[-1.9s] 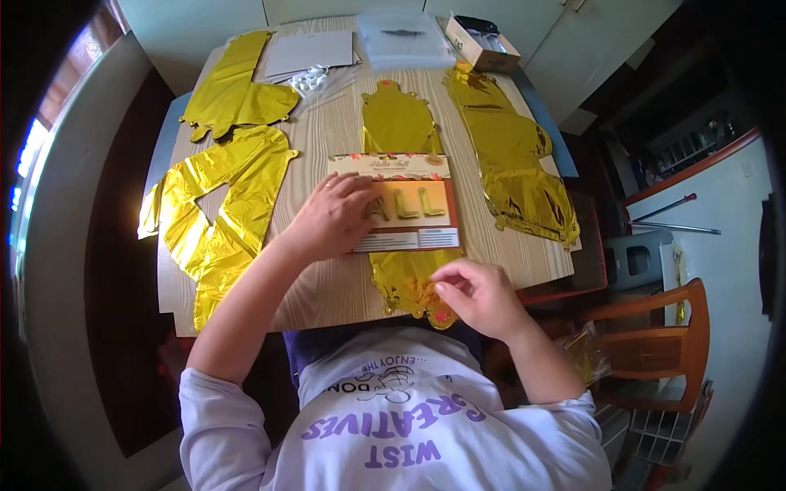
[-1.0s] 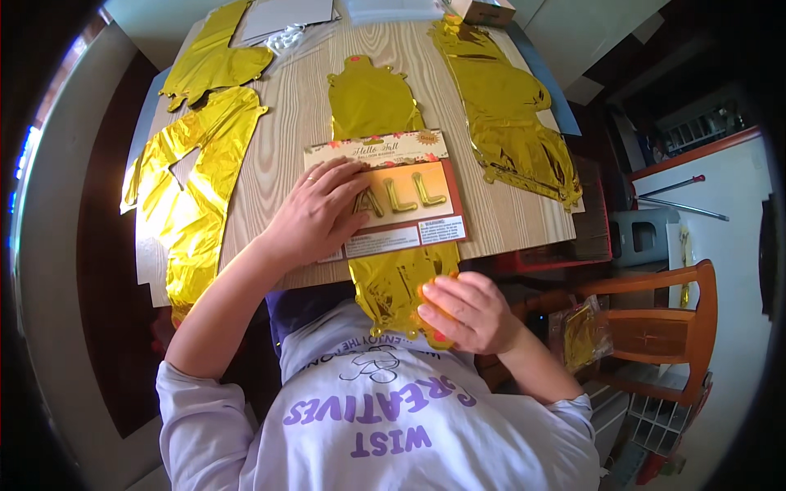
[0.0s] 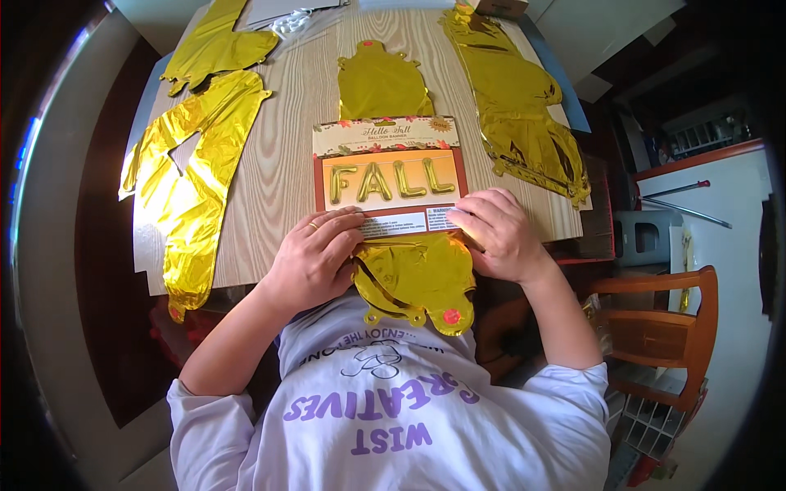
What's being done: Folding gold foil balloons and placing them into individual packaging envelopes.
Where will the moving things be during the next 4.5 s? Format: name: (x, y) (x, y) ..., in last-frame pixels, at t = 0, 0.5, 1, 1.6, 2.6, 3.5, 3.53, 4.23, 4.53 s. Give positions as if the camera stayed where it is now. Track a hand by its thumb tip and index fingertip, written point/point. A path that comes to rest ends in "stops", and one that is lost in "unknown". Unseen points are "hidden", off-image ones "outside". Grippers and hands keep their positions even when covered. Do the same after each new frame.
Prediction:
gold foil balloon stack: (409, 252) (406, 201) (396, 167) (395, 164) (389, 128) (354, 153) (353, 154) (356, 164) (380, 161)
printed FALL packaging card with grey back: (391, 177) (386, 167) (381, 162) (379, 160) (421, 170) (385, 186) (383, 186) (485, 170) (398, 213)
left hand: (345, 261)/(361, 232) (349, 238)/(349, 227) (368, 237)/(399, 196) (396, 276)/(389, 191) (388, 274)/(354, 205) (416, 273)/(416, 201) (410, 273)/(412, 203) (358, 261)/(368, 216) (389, 265)/(405, 216)
right hand: (462, 241)/(455, 213) (455, 221)/(471, 211) (440, 209)/(453, 178) (453, 194)/(466, 174) (460, 219)/(446, 211) (457, 169)/(467, 156) (453, 171)/(464, 158) (536, 186)/(542, 196) (467, 211)/(476, 220)

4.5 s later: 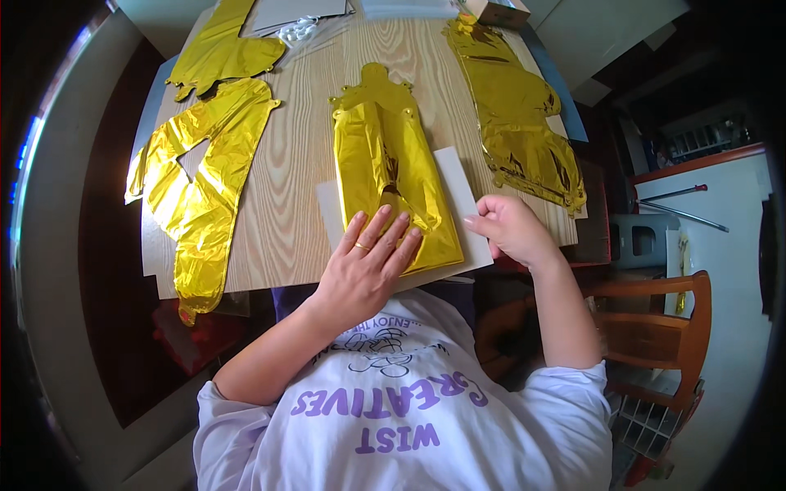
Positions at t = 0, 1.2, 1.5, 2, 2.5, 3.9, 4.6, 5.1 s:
gold foil balloon stack: (387, 172) (386, 172) (384, 194) (382, 262) (392, 292) (404, 203) (415, 205) (407, 204)
printed FALL packaging card with grey back: (403, 221) (404, 217) (400, 239) (390, 311) (392, 335) (401, 219) stops
left hand: (395, 271)/(411, 225) (373, 259)/(367, 201) (347, 264)/(335, 234) (351, 294)/(354, 288) (347, 317)/(325, 268) (401, 208)/(387, 147) (409, 233)/(400, 164) (409, 228)/(398, 163)
right hand: (468, 220)/(476, 228) (420, 214)/(433, 153) (417, 224)/(430, 167) (437, 288)/(474, 250) (445, 298)/(448, 262) (435, 160)/(443, 156) (462, 154)/(462, 148) (419, 181)/(436, 141)

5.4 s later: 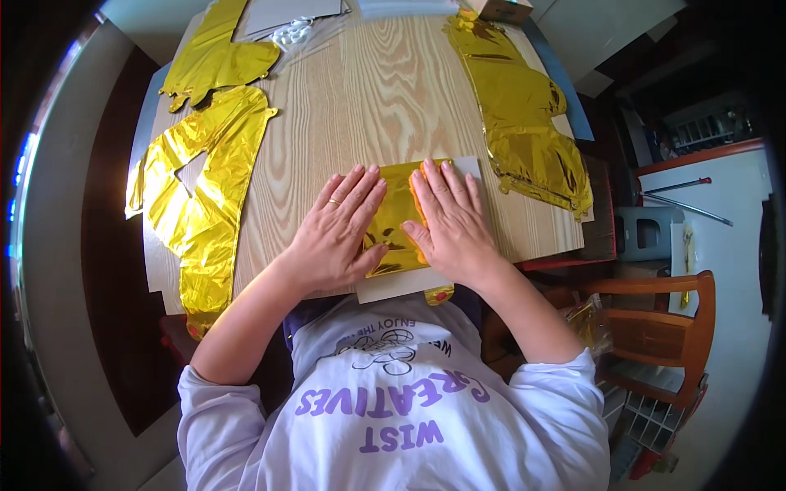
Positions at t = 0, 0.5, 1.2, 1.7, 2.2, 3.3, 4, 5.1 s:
gold foil balloon stack: (395, 218) (411, 205) (391, 220) (398, 221) (418, 211) (405, 231) (390, 205) (384, 205)
printed FALL packaging card with grey back: (411, 230) (418, 227) (419, 229) (419, 229) (415, 226) (537, 120) (382, 187) (384, 213)
left hand: (382, 244)/(382, 179) (379, 253)/(374, 182) (381, 261)/(371, 179) (377, 271)/(371, 181) (423, 231)/(389, 168) (402, 254)/(387, 178) (370, 191)/(349, 139) (360, 264)/(366, 226)
right hand: (407, 224)/(421, 173) (383, 275)/(393, 216) (387, 218)/(402, 157) (406, 228)/(426, 164) (453, 188)/(459, 148) (577, 185)/(573, 182) (448, 170)/(452, 150) unknown

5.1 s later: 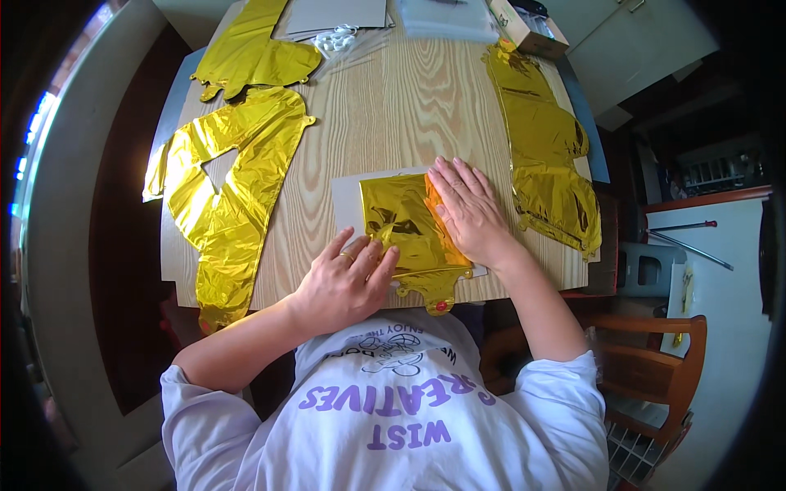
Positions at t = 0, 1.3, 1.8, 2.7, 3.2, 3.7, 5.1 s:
gold foil balloon stack: (411, 230) (423, 232) (420, 233) (424, 214) (426, 241) (425, 203) (432, 210)
small white ribbon bundle: hidden (347, 42) (385, 63) hidden hidden hidden hidden
left hand: (381, 282)/(393, 248) (385, 274)/(399, 247) (380, 264)/(393, 245) (376, 192)/(378, 182) (371, 217)/(381, 208) (378, 195)/(379, 189) (383, 201)/(385, 193)

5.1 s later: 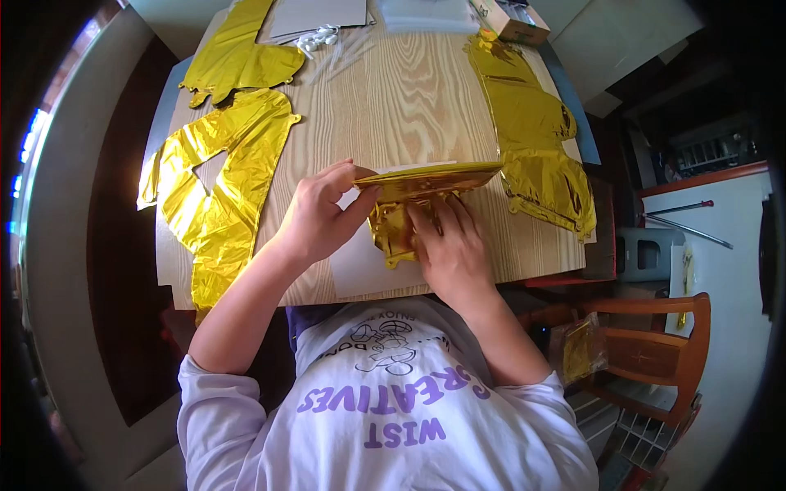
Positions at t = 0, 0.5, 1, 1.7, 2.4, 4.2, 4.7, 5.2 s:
gold foil balloon stack: (420, 196) (423, 194) (423, 191) (421, 185) (422, 185) (407, 192) (418, 201) (411, 222)
left hand: (370, 190)/(372, 181) (371, 191)/(376, 183) (374, 195)/(373, 186) (372, 190)/(372, 178) (370, 189)/(372, 177) (361, 194)/(362, 184) (361, 214)/(373, 201) (393, 281)/(389, 206)
right hand: (421, 238)/(423, 207) (383, 242)/(396, 209) (393, 234)/(396, 203) (406, 239)/(399, 218) (401, 247)/(401, 217) (408, 225)/(417, 202) (481, 196)/(484, 188) (424, 195)/(425, 156)

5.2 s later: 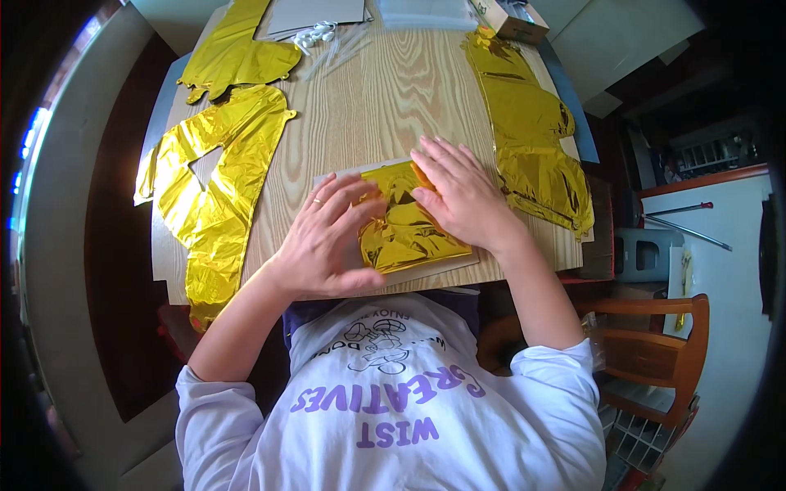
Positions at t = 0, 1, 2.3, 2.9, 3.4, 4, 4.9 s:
gold foil balloon stack: (405, 218) (403, 237) (400, 239) (389, 246) (395, 245) stops
printed FALL packaging card with grey back: (395, 226) (383, 243) (383, 235) (383, 234) (383, 232) stops
left hand: (386, 277)/(382, 202) (412, 269)/(377, 186) (403, 253)/(366, 188) (422, 235)/(437, 180) (416, 227)/(432, 179) (413, 225)/(429, 176) (413, 212)/(413, 165)
right hand: (419, 191)/(420, 153) (434, 210)/(442, 159) (446, 258)/(456, 219) (444, 287)/(439, 260) (450, 265)/(447, 242) (451, 260)/(448, 230) (397, 321)/(389, 271)

